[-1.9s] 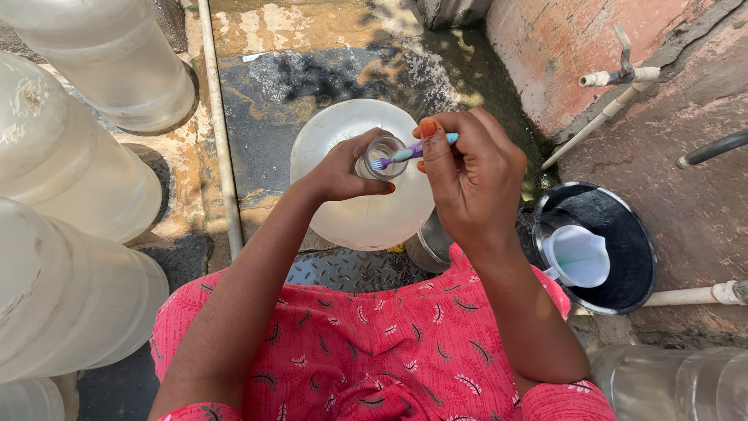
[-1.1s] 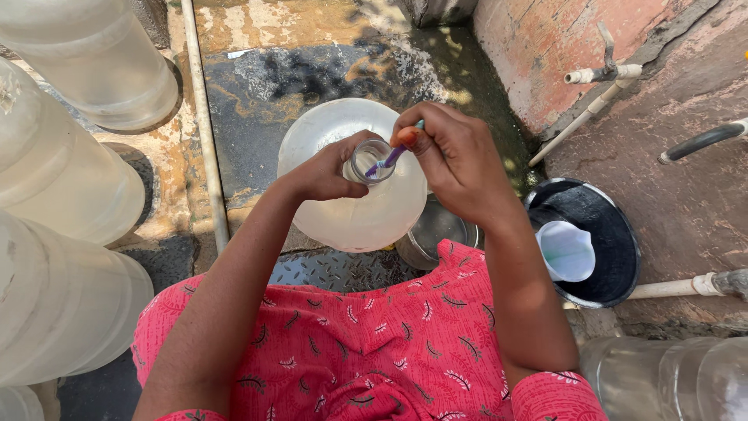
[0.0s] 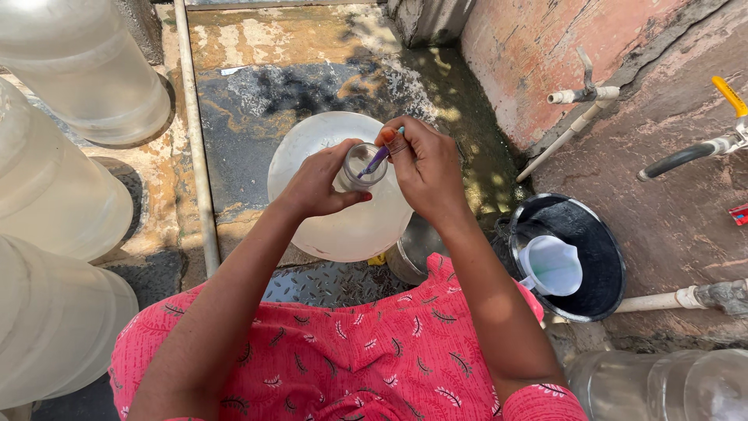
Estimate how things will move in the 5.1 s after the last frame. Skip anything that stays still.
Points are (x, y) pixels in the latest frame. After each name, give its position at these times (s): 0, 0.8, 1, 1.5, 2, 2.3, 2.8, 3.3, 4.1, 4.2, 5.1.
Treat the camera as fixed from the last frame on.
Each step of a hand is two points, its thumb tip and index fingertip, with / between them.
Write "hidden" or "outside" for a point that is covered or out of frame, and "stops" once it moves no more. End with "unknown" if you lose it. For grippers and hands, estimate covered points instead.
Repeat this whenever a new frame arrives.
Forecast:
purple and teal toothbrush: (382, 153) (368, 169) (398, 161) (397, 158) (404, 158) (368, 157) (370, 159) (365, 172) (394, 167) (372, 172) (384, 171)
left hand: (369, 199)/(362, 146) (348, 206)/(362, 144) (347, 206)/(362, 146) (346, 204)/(363, 148) (346, 205)/(362, 149) (347, 205)/(362, 148) (372, 200)/(361, 137) (360, 208)/(368, 148) (361, 209)/(366, 156) (362, 209)/(367, 155) (372, 203)/(361, 142)
right hand: (388, 136)/(383, 144) (370, 141)/(368, 141) (408, 145)/(407, 153) (410, 145)/(407, 151) (418, 144)/(413, 149) (375, 125)/(370, 126) (374, 131)/(373, 136) (370, 145)/(369, 150) (402, 154)/(398, 154) (375, 151)/(372, 151) (392, 160)/(389, 158)

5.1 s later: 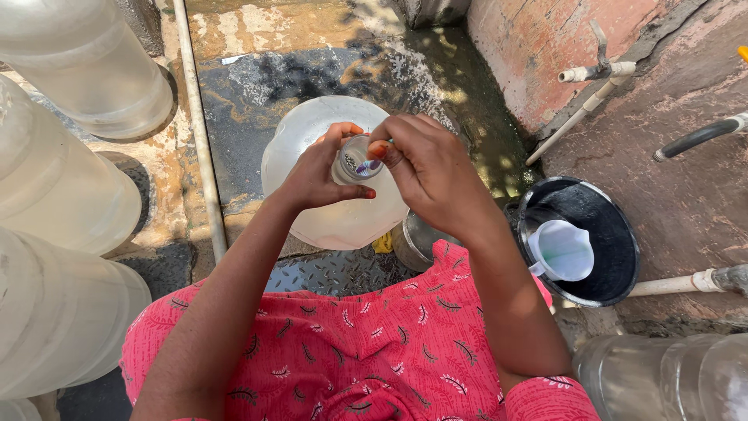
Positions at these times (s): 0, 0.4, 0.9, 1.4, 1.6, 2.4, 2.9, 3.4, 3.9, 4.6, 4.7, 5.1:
purple and teal toothbrush: (375, 161) (389, 141) (381, 147) (381, 150) (386, 154) (373, 155) (374, 163) (372, 168) (372, 167) (388, 160) (385, 168) (377, 164)
left hand: (369, 194)/(355, 132) (363, 189)/(361, 133) (353, 193)/(362, 138) (350, 193)/(361, 140) (350, 193)/(362, 144) (366, 187)/(354, 132) (362, 201)/(369, 143) (362, 200)/(370, 147) (368, 197)/(371, 147) (363, 192)/(361, 137) (359, 198)/(363, 143) (361, 200)/(362, 151)
right hand: (383, 149)/(381, 147) (400, 112)/(396, 128) (392, 123)/(389, 131) (392, 135)/(392, 140) (393, 141)/(395, 143) (381, 137)/(380, 140) (378, 142)/(380, 144) (372, 147)/(372, 148) (369, 142)/(373, 147) (400, 149)/(401, 151) (400, 158)/(403, 158) (388, 148)/(388, 151)

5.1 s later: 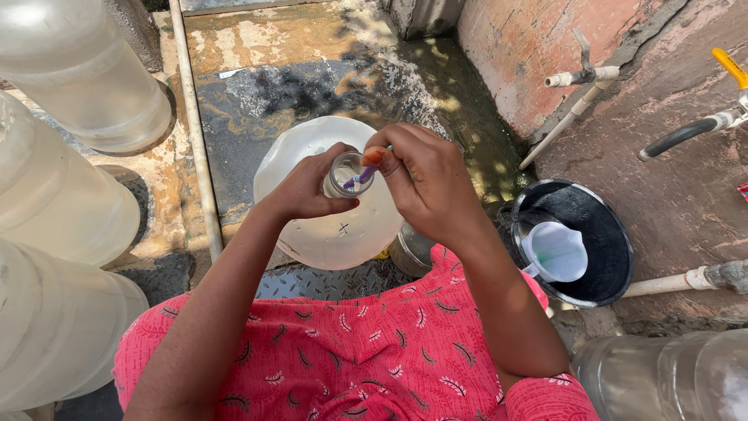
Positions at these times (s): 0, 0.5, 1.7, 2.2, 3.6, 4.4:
left hand: (355, 208)/(356, 160) (360, 206)/(357, 163) (357, 204)/(360, 159) (359, 209)/(357, 153) (362, 208)/(375, 149) (360, 210)/(370, 154)
right hand: (378, 157)/(378, 159) (377, 152)/(378, 156) (404, 161)/(403, 169) (387, 150)/(392, 163) (370, 141)/(374, 151) (389, 148)/(393, 156)

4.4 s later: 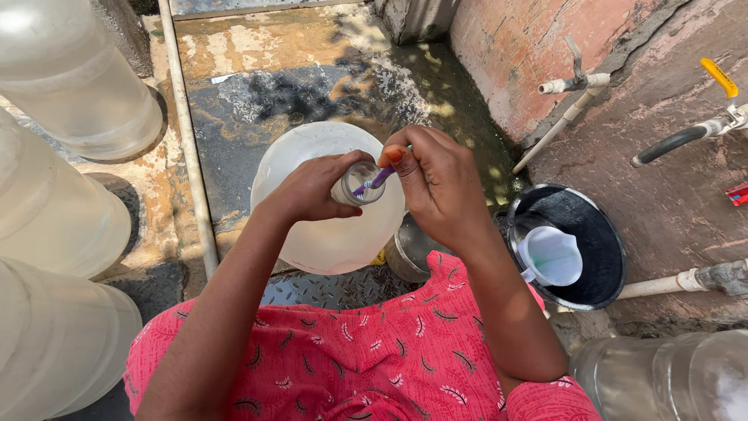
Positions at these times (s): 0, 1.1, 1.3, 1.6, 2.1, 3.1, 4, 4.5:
purple and teal toothbrush: (383, 174) (373, 178) (363, 176) (381, 173) (376, 183) (392, 175) (366, 177) (366, 174)
left hand: (357, 214)/(366, 158) (353, 209)/(367, 165) (362, 210)/(364, 158) (370, 199)/(354, 151) (353, 219)/(369, 166) (372, 199)/(354, 151) (359, 212)/(372, 161) (376, 202)/(364, 145)
right hand: (390, 153)/(393, 161) (379, 158)/(383, 163) (363, 149)/(365, 157) (389, 156)/(391, 163) (383, 167)/(384, 173) (404, 157)/(405, 164) (364, 151)/(367, 159) (361, 151)/(366, 156)

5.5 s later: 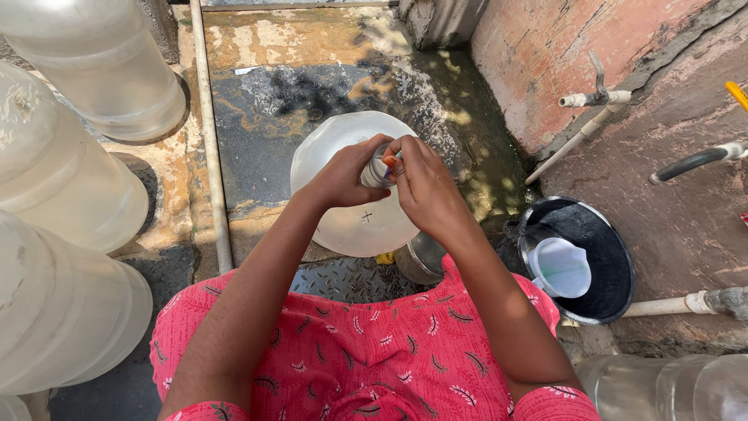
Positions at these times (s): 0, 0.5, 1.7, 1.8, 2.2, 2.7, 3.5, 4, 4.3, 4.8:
purple and teal toothbrush: (392, 170) (395, 156) (398, 154) (398, 154) (399, 152) (395, 151) (381, 159) (384, 160) (428, 143) (422, 145)
left hand: (386, 197)/(392, 148) (384, 194)/(392, 142) (384, 194)/(391, 138) (384, 194)/(391, 140) (384, 192)/(393, 140) (386, 193)/(393, 136) (394, 180)/(378, 138) (382, 204)/(392, 151) (378, 194)/(387, 154) (379, 194)/(388, 156)
right hand: (397, 157)/(396, 151) (407, 134)/(397, 145) (419, 141)/(393, 159) (419, 142)/(394, 159) (423, 146)/(407, 165) (387, 142)/(388, 140) (384, 152)/(379, 143) (392, 139)/(390, 140) (452, 123)/(441, 127) (443, 122)/(433, 129)

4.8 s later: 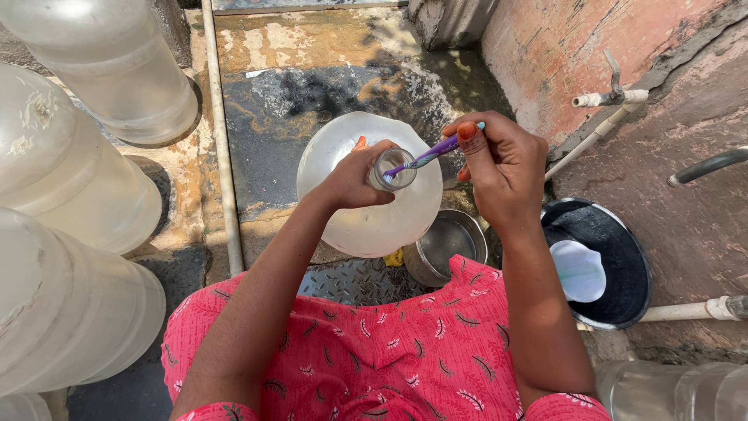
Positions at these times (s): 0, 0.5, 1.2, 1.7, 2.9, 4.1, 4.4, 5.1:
purple and teal toothbrush: (435, 152) (442, 150) (420, 156) (421, 157) (411, 170) (412, 161) (430, 156) (405, 167)
left hand: (389, 199)/(399, 161) (402, 193)/(391, 146) (388, 204)/(398, 160) (384, 200)/(398, 158) (400, 203)/(404, 153) (390, 202)/(403, 157) (406, 199)/(409, 144) (392, 201)/(403, 152)
right hand: (456, 129)/(445, 136) (464, 130)/(455, 136) (435, 135)/(428, 142) (437, 136)/(432, 141) (416, 143)/(413, 147) (425, 135)/(422, 145) (445, 135)/(438, 144) (418, 144)/(414, 147)

